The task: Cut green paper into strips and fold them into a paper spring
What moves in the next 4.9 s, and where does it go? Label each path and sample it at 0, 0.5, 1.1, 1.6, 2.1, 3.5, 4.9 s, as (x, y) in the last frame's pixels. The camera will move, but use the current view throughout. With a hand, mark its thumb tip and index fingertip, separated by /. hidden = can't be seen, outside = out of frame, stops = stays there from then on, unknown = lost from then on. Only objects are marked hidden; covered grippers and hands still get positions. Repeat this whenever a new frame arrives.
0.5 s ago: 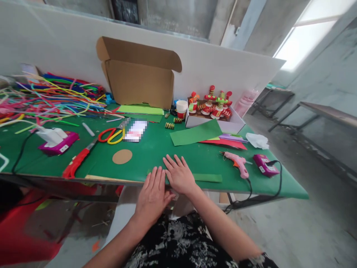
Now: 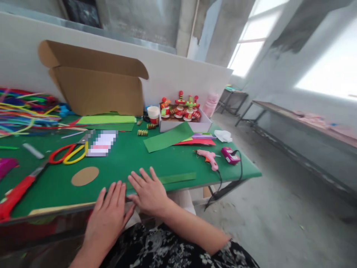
left hand: (134, 203)/(128, 182) (131, 205)/(127, 183) (182, 191)/(180, 175) (151, 198)/(149, 180) (130, 202)/(129, 182) (126, 204)/(127, 182) (123, 201)/(126, 180)
right hand: (129, 193)/(129, 175) (170, 185)/(168, 171) (181, 182)/(177, 169) (182, 180)/(178, 168) (175, 181)/(176, 166) (185, 190)/(183, 174) (189, 187)/(189, 172)

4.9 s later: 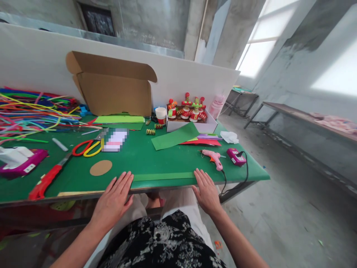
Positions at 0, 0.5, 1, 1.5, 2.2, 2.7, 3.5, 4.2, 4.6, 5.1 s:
dark green paper strip: (163, 176) (163, 174) (164, 180) (187, 128) (180, 134) stops
stack of paper with lime green top sheet: (120, 120) (120, 120) (120, 120) (120, 120) (120, 120) (120, 120) (125, 115) (125, 115) (122, 116) (121, 117)
left hand: (130, 193)/(134, 174) (136, 182)/(138, 166) (131, 189)/(141, 181) (156, 129)/(159, 127) unknown
right hand: (192, 185)/(192, 170) (188, 180)/(188, 165) (185, 188)/(185, 171) (125, 170)/(130, 168) (135, 154)/(138, 157) stops

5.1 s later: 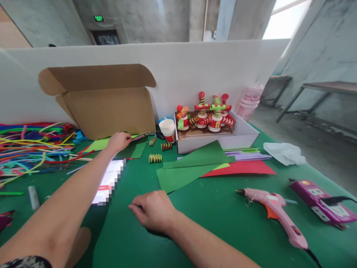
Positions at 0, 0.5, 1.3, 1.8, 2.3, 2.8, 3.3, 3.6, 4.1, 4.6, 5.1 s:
left hand: (131, 139)/(132, 140) (129, 142)/(130, 143) (128, 142)/(129, 143) (131, 144)/(131, 145) (132, 148)/(134, 144) (131, 143)/(131, 144) (130, 141)/(133, 139) (131, 144)/(131, 140) unknown

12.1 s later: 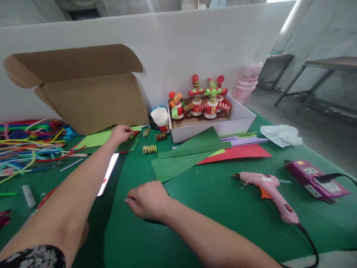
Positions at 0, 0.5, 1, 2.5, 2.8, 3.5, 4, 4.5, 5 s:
left hand: (135, 132)/(134, 133) (136, 131)/(134, 131) (137, 133)/(135, 133) (139, 136)/(137, 135) (138, 135)/(141, 131) (137, 137)/(136, 138) (136, 133)/(137, 133) stops

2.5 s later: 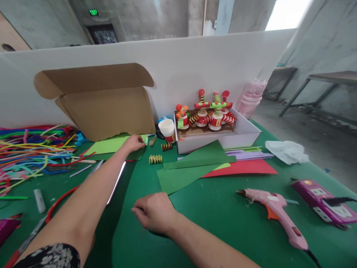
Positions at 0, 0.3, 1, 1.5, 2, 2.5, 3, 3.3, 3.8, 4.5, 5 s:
left hand: (145, 144)/(142, 144) (144, 144)/(147, 140) (143, 146)/(142, 146) (142, 142)/(143, 141) (142, 141)/(141, 142) (141, 142)/(141, 143) (143, 143)/(142, 142) (143, 143)/(141, 144) (135, 145)/(135, 140) (132, 149)/(135, 141) (137, 140)/(135, 136)

